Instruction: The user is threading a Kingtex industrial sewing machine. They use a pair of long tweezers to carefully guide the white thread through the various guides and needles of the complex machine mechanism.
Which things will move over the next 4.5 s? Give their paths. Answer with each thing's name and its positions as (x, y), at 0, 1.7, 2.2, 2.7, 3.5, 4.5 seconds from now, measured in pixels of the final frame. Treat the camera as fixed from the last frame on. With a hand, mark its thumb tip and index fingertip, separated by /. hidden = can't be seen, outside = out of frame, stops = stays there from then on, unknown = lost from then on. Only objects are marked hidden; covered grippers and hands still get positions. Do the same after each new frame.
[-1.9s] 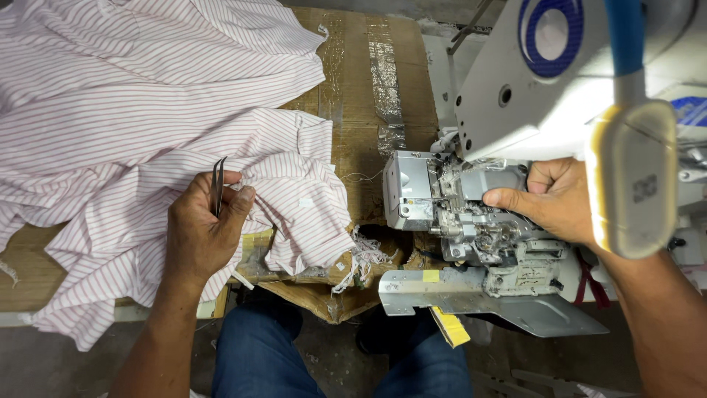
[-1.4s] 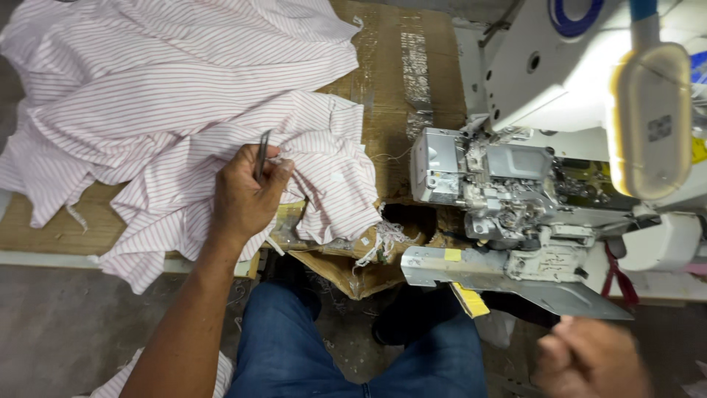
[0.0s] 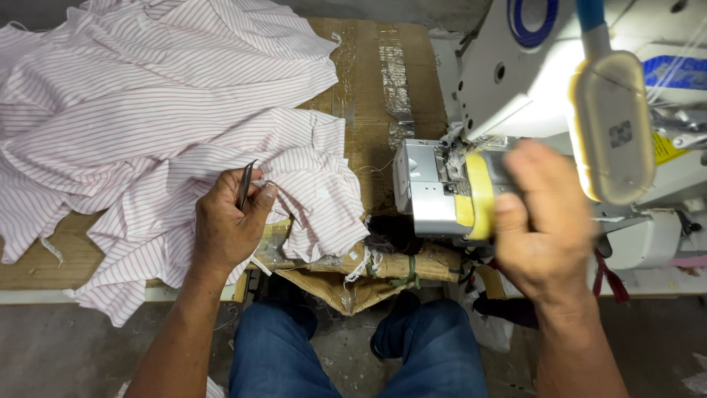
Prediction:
metal tweezers: (244, 185) (240, 188) (241, 188) (240, 188) outside (555, 319)
hinged metal front cover with yellow tape: (492, 212) (518, 217) stops
left hand: (272, 190)/(259, 178) (268, 190)/(258, 179) (266, 188)/(256, 178) (268, 190)/(257, 180) (411, 388)/(404, 372) (333, 371)/(329, 351)
right hand: (506, 194)/(512, 154) (643, 127)/(630, 132) (516, 135)/(562, 93) (498, 184)/(517, 155) outside/(397, 393) (543, 318)/(557, 309)

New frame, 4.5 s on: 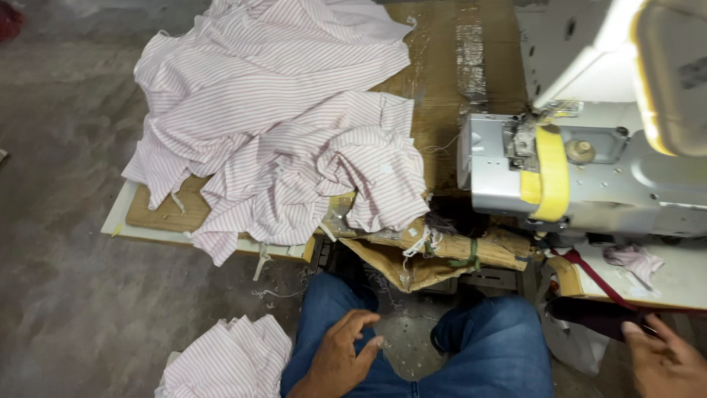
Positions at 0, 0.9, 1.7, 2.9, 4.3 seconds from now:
pink striped garment: (337, 166) (340, 184) (351, 181) (354, 186) (354, 149)
left hand: (383, 335)/(381, 317) (343, 241)/(352, 248) (450, 275)/(442, 258) (427, 257)/(433, 259) (501, 97)/(504, 86)
right hand: (632, 325)/(655, 319) (396, 257)/(399, 239) (492, 251)/(478, 279) (487, 279)/(486, 273) (536, 189)/(538, 232)

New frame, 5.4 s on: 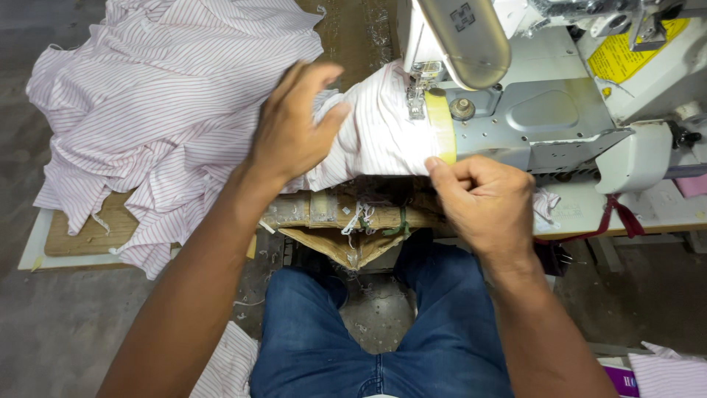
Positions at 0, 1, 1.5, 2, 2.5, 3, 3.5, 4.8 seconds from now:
pink striped garment: (337, 138) (299, 146) (368, 130) (366, 129) (289, 133) (269, 125) (269, 124) (293, 140)
left hand: (346, 106)/(336, 76) (242, 124)/(237, 96) (363, 130)/(341, 143) (364, 127)/(338, 122) (412, 205)/(402, 198) (399, 167)/(387, 163) (395, 173)/(383, 170) (413, 199)/(412, 198)
right hand: (436, 160)/(451, 190) (420, 213)/(427, 220) (436, 153)/(418, 120) (416, 148)/(423, 150) (419, 217)/(413, 223) (414, 195)/(412, 197) (416, 197)/(413, 200) (431, 201)/(441, 218)

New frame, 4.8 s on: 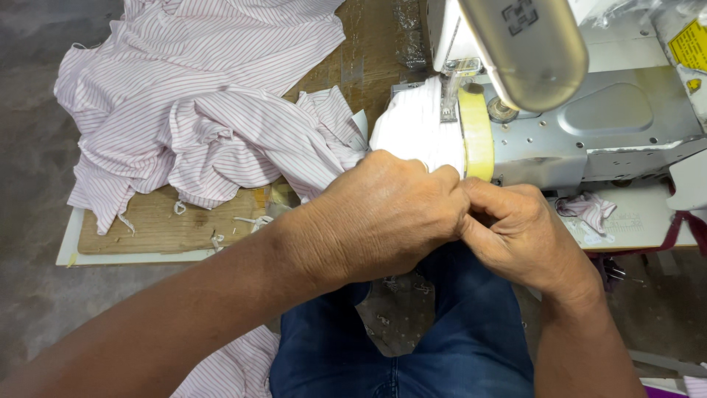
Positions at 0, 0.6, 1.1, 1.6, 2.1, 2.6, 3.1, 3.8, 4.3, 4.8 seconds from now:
pink striped garment: (304, 144) (277, 135) (312, 145) (299, 138) (283, 134) (276, 134) (262, 137) (315, 122) (258, 153) (265, 171)
left hand: (438, 211)/(436, 210) (430, 183)/(411, 182) (448, 220)/(444, 224) (420, 161)/(429, 165) (406, 137)/(415, 144) (394, 146)/(423, 121) (392, 135)/(420, 121) (297, 51)/(309, 41) (349, 200)/(329, 174) (318, 217)/(323, 208)
right hand: (458, 213)/(470, 232) (443, 204)/(437, 206) (460, 209)/(457, 193) (468, 188)/(457, 176) (467, 159)/(459, 156) (458, 154)/(450, 144) (417, 290)/(419, 270) (417, 295)/(417, 282) stops

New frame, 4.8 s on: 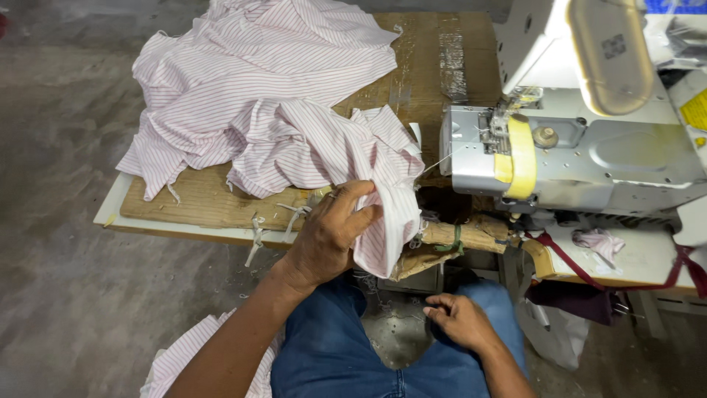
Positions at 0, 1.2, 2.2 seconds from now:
pink striped garment: (337, 160) (315, 123) (315, 123)
left hand: (373, 209)/(379, 202) (476, 205)/(441, 147) (430, 222)/(408, 165)
right hand: (428, 308)/(427, 302) (579, 277)/(578, 276) outside

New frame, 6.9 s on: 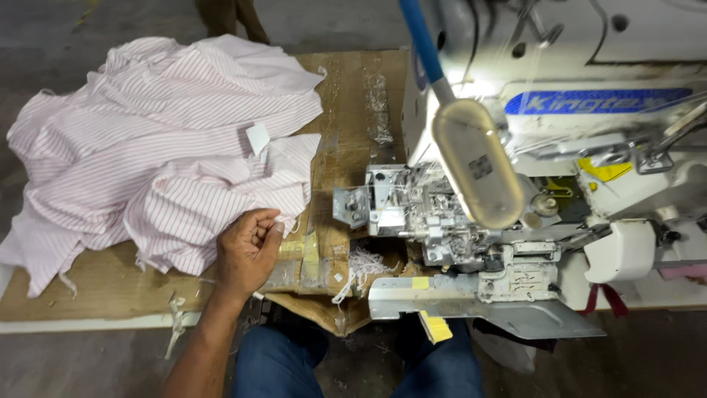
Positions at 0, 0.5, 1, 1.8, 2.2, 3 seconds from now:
white sewing thread: hidden hidden hidden (390, 188) (370, 194) (359, 203)
left hand: (277, 225)/(277, 215) (279, 226)/(276, 215) (278, 223)/(278, 211) (274, 226)/(271, 217) (275, 227)/(271, 217) (291, 212)/(263, 238)

